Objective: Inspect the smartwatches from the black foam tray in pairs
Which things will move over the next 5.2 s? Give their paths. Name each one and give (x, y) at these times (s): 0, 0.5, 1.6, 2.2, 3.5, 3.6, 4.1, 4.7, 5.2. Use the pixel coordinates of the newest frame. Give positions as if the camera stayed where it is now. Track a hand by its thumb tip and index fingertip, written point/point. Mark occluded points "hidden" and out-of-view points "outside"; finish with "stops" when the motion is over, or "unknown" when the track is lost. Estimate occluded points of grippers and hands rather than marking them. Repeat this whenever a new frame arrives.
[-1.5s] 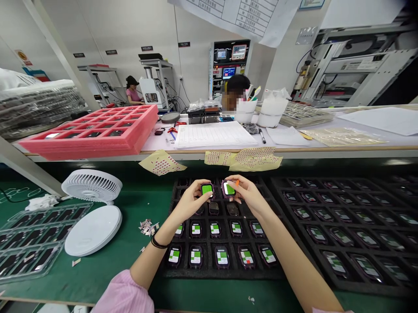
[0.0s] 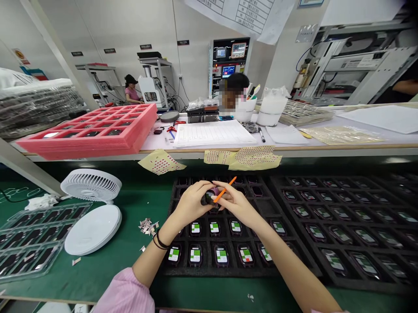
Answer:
orange stick tool: (225, 190) (228, 196) (279, 200) (272, 206) (274, 196) (260, 191) (235, 196) (282, 205) (226, 223)
purple smartwatch: (208, 198) (212, 203) (212, 198) (214, 201) (213, 199) (211, 195) (213, 198) (247, 202) (247, 208)
purple smartwatch: (216, 193) (220, 202) (219, 197) (221, 200) (220, 197) (217, 194) (221, 193) (273, 206) (268, 208)
left hand: (212, 202)/(217, 188) (218, 208)/(223, 190) (220, 208)/(219, 187) (222, 212)/(220, 188) (218, 209)/(217, 187) (216, 206)/(215, 186) (222, 210)/(218, 187) (251, 211)/(251, 199) (180, 229)/(182, 223)
right hand: (214, 197)/(211, 183) (218, 205)/(213, 192) (277, 191)/(246, 193) (262, 200)/(238, 204) (261, 190)/(243, 195) (245, 187)/(237, 192) (219, 200)/(234, 201) (268, 199)/(281, 205) (218, 228)/(222, 230)

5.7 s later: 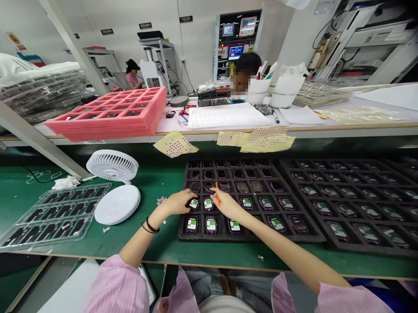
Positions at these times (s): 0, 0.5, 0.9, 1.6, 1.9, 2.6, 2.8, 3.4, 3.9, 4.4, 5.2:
orange stick tool: (217, 194) (215, 194) (235, 168) (244, 161) stops
purple smartwatch: (193, 203) (188, 193) (205, 169) (216, 166) stops
purple smartwatch: (208, 203) (207, 201) (223, 170) (231, 165) (231, 166) (231, 165) (231, 166) (236, 167) (235, 168) (233, 166) (231, 165)
left hand: (187, 207)/(198, 198) (191, 201)/(189, 189) (209, 169)/(208, 160) (221, 163)/(218, 160) (221, 162)/(219, 160) (217, 160)/(217, 158) (216, 159)/(216, 156) (216, 160)/(217, 156) (220, 165)/(217, 157) stops
right hand: (210, 197)/(206, 193) (210, 191)/(203, 190) (225, 173)/(223, 165) (232, 165)/(229, 160) (232, 164)/(229, 162) (231, 167)/(229, 161) (230, 171)/(229, 161) (232, 162)/(232, 164) (232, 163)/(231, 163) (233, 162)/(230, 161) (231, 168)/(228, 161)

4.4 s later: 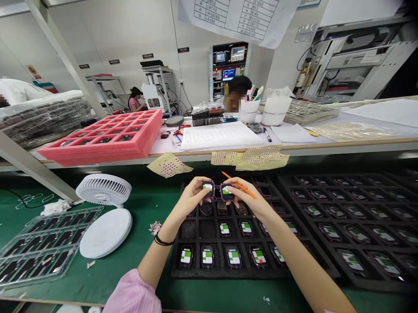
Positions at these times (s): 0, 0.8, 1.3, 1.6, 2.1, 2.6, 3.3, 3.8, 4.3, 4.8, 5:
right hand: (226, 187)/(224, 185) (225, 193)/(222, 184) (226, 187)/(224, 185) (225, 193)/(223, 183) (228, 188)/(223, 182) (226, 190)/(223, 183) (224, 196)/(224, 185) (228, 184)/(227, 185) (230, 186)/(224, 179) stops

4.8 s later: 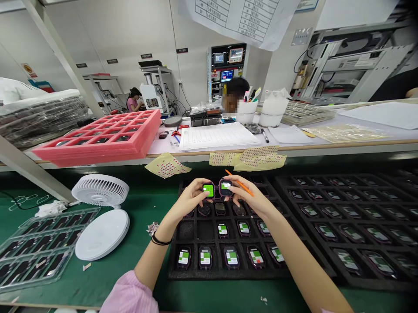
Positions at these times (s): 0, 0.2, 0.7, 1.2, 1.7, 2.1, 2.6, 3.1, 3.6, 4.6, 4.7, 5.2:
orange stick tool: (240, 183) (240, 183) (241, 183) (241, 183) (235, 187) (233, 190) (232, 197) (236, 200) (243, 189) (270, 211) (269, 212) (274, 210)
purple smartwatch: (208, 190) (208, 190) (206, 190) (206, 189) (208, 188) (213, 196) (213, 203) (215, 205) (215, 204) (213, 200) (214, 200) (217, 202)
purple smartwatch: (225, 188) (226, 188) (229, 188) (229, 187) (222, 190) (220, 194) (222, 201) (223, 203) (222, 202) (220, 198) (220, 199) (224, 200)
left hand: (212, 191)/(211, 183) (209, 188)/(211, 183) (208, 186)/(210, 183) (215, 201)/(210, 182) (214, 199)/(209, 181) (217, 205)/(219, 189) (220, 210)/(224, 191) (222, 212)/(227, 193) (221, 210)/(224, 191) (217, 207)/(221, 189) (217, 208)/(221, 189) (222, 210)/(224, 190)
right hand: (229, 187)/(224, 180) (229, 186)/(224, 180) (230, 185)/(225, 181) (229, 195)/(225, 179) (223, 197)/(219, 184) (221, 192)/(215, 185) (222, 203)/(213, 193) (221, 208)/(212, 191) (232, 193)/(226, 173) (262, 196)/(241, 216) (261, 196)/(241, 217) (253, 195)/(238, 206)

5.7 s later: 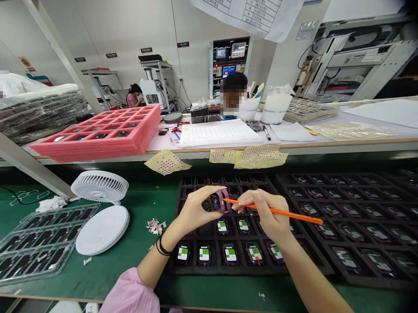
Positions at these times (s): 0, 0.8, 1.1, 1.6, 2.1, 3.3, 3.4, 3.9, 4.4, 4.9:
orange stick tool: (273, 211) (282, 211) (281, 213) (293, 208) (272, 212) (251, 223) (254, 220) (248, 187) (242, 186) (243, 186)
purple smartwatch: (218, 202) (220, 200) (220, 200) (168, 198) (187, 221) hidden hidden (189, 228) stops
purple smartwatch: (226, 200) (227, 200) (226, 199) (167, 203) (169, 206) stops
purple smartwatch: (221, 226) (221, 226) (221, 226) (221, 226) (221, 226) (222, 216) (221, 211) (221, 193) (214, 191) (215, 191)
purple smartwatch: (243, 225) (243, 225) (243, 225) (243, 225) (243, 225) (241, 227) (243, 225) (235, 192) (227, 190) (229, 192)
left hand: (223, 211)/(227, 190) (224, 210)/(227, 190) (223, 209)/(226, 189) (169, 206)/(171, 196) (195, 230)/(191, 213) (225, 227)/(223, 211) (226, 221)/(223, 205) (221, 190)/(223, 182) (221, 189)/(220, 184) (220, 188)/(220, 184)
right hand: (251, 195)/(239, 209) (261, 192)/(245, 208) (258, 194)/(242, 207) (272, 188)/(253, 201) (255, 194)/(235, 205) (242, 217)/(238, 221) (243, 214)/(239, 217) (233, 189)/(230, 186) (230, 188)/(224, 182) (229, 187)/(223, 183)

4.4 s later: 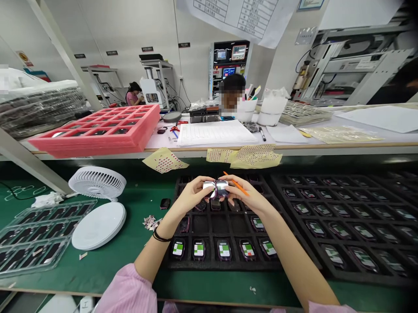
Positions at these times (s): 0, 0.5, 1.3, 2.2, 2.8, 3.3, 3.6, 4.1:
left hand: (216, 187)/(215, 182) (215, 185)/(215, 181) (215, 188)/(214, 174) (210, 180)/(213, 176) (213, 183)/(213, 180) (211, 180)/(214, 180) (214, 184)/(214, 179) (212, 186)/(213, 175)

